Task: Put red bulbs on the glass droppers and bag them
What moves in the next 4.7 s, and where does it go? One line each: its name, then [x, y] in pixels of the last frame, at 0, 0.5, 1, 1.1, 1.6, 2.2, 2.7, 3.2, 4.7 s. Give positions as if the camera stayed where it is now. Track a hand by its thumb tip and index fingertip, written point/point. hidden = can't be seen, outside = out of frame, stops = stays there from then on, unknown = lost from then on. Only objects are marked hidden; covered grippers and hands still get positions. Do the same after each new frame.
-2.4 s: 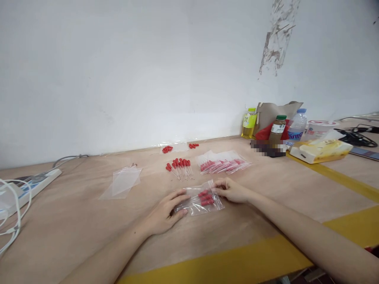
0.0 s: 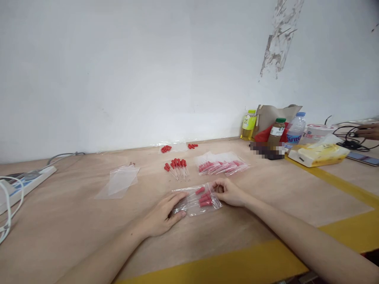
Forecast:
clear zip bag of droppers: [198, 200] [198, 199] [192, 199] [192, 200] [197, 198] [198, 197] [199, 197] [198, 197] [224, 159]
glass dropper with red bulb: [208, 193] [197, 197] hidden hidden hidden hidden hidden hidden hidden
glass dropper with red bulb: hidden [185, 167] [185, 167] [185, 167] [224, 168] [226, 181] [224, 184] [214, 196] hidden
left hand: [185, 212]/[190, 194] [184, 213]/[192, 199] [184, 213]/[190, 207] [184, 213]/[191, 209] [184, 213]/[195, 204] unknown
right hand: [211, 193]/[211, 192] [215, 182]/[213, 182] unknown

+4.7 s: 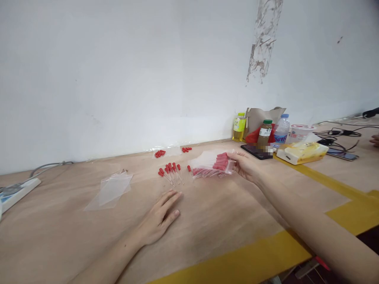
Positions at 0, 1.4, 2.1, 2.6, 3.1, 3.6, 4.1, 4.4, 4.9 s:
clear zip bag of droppers: [213, 163] [196, 168] stops
clear zip bag: [109, 192] [112, 189] [149, 198] [184, 206] [185, 205] [184, 205] [188, 205] [189, 203] [184, 205]
glass dropper with red bulb: [191, 173] [190, 173] [185, 168] [215, 179] [211, 183] [200, 199] [193, 205] [192, 208] [192, 208]
left hand: [177, 211]/[182, 194] [123, 186]/[124, 189] unknown
right hand: [224, 156]/[223, 157] [190, 169]/[189, 171] [184, 162]/[185, 163] [220, 165]/[222, 165] [217, 170]/[219, 171] [208, 200]/[208, 194] [204, 202]/[204, 201] [208, 190]/[207, 193] [179, 168]/[181, 166]

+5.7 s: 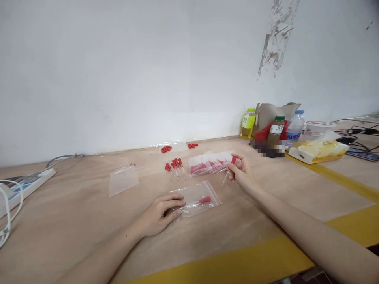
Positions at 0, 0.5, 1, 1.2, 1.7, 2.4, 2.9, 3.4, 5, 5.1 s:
glass dropper with red bulb: [230, 169] [219, 179] [200, 197] [196, 201] stops
glass dropper with red bulb: [182, 166] [182, 166] [182, 166] [182, 166] [185, 165] [201, 163] [219, 177] [213, 184] [195, 198] [195, 198]
glass dropper with red bulb: hidden hidden hidden hidden hidden hidden [181, 169] [181, 169] [183, 163] [193, 161]
left hand: [179, 212]/[188, 204] [180, 211]/[187, 199] [181, 211]/[187, 195] [181, 211]/[188, 198] [178, 212]/[186, 206] [178, 214]/[186, 204] [179, 212]/[187, 204] [179, 212]/[186, 200] [179, 214]/[187, 205] [179, 214]/[187, 205]
right hand: [228, 162]/[232, 155] [221, 172]/[224, 171] [212, 195]/[208, 193] [214, 188]/[210, 187] [184, 166]/[185, 163] [196, 159]/[196, 152] [223, 168]/[227, 168] [221, 175]/[224, 175] [182, 163]/[181, 156] [192, 160]/[193, 151]

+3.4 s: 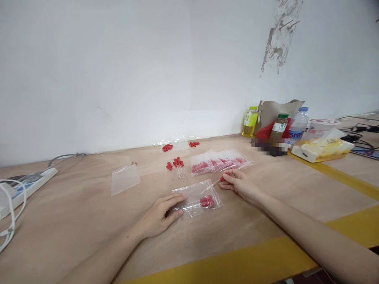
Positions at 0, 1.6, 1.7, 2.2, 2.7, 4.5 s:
glass dropper with red bulb: [215, 184] [197, 197] [197, 197] [197, 197] hidden hidden
glass dropper with red bulb: [184, 168] [185, 162] [195, 160] [226, 170] [207, 186] hidden
right hand: [223, 174]/[226, 174] [183, 162]/[182, 155] [194, 159]/[195, 150] [225, 166]/[232, 159] [217, 180]/[218, 179] [179, 165]/[180, 161]

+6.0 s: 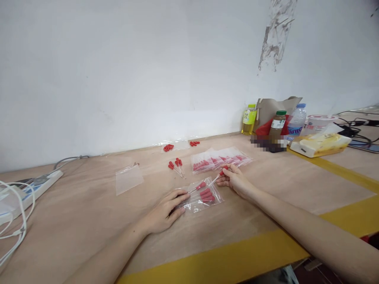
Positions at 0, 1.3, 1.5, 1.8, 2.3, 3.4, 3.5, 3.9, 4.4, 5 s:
clear zip bag: [198, 195] [199, 196] [198, 196] [202, 201] [200, 161] stops
clear zip bag: [129, 179] [129, 179] [129, 179] [129, 179] [129, 180] [186, 200] [189, 200] stops
glass dropper with red bulb: [217, 178] [201, 192] hidden hidden hidden hidden hidden hidden hidden hidden
glass dropper with red bulb: [181, 166] [181, 166] [181, 166] [181, 166] [181, 166] [179, 167] [186, 168] [221, 170] [213, 180] [203, 195]
left hand: [184, 209]/[193, 197] [184, 208]/[190, 191] [184, 208]/[190, 191] [181, 203]/[185, 188] [144, 190]/[140, 186] [179, 215]/[186, 204] [179, 213]/[185, 202] [181, 209]/[186, 194] unknown
right hand: [222, 169]/[223, 168] [210, 186]/[212, 188] [211, 181]/[210, 181] [210, 187]/[215, 188] [205, 155]/[208, 155] [172, 162]/[176, 159] unknown

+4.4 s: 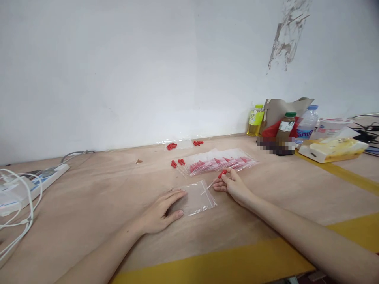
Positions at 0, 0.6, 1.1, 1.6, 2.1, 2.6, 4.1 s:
clear zip bag: [193, 200] [192, 199] [192, 200] [194, 198] [192, 198] [185, 197] [191, 199]
glass dropper with red bulb: [216, 181] [204, 195] [206, 194] [199, 203] stops
glass dropper with red bulb: [185, 166] [185, 166] [185, 166] [185, 166] [185, 166] hidden [204, 193]
right hand: [219, 174]/[222, 171] [213, 197]/[214, 192] [213, 194]/[213, 191] [211, 196]/[206, 199] [196, 165]/[192, 166] unknown

